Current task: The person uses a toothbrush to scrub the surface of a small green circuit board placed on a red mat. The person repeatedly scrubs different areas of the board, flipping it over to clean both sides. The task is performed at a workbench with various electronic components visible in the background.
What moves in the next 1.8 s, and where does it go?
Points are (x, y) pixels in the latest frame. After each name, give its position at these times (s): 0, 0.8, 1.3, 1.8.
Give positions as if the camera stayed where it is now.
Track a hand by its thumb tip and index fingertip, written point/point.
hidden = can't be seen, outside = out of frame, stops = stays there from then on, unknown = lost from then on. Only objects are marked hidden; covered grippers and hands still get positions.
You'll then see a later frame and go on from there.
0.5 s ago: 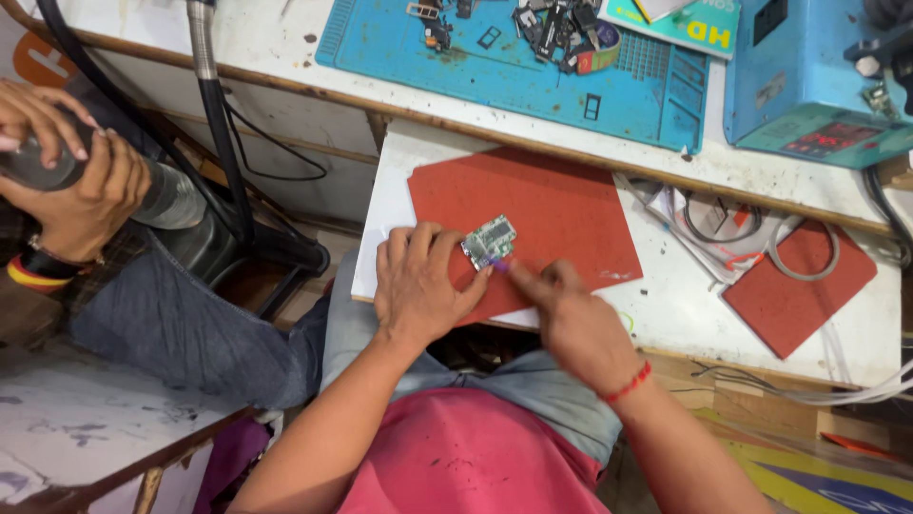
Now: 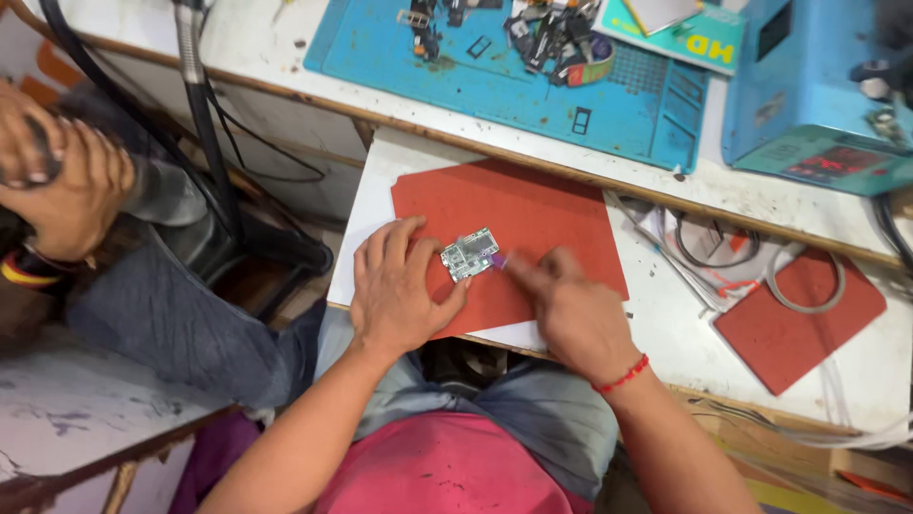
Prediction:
purple toothbrush: (502, 263) (510, 246) (494, 247) (484, 278)
right hand: (545, 293)/(511, 252) (553, 276)/(529, 241) (532, 293)/(504, 252) (530, 306)/(505, 268)

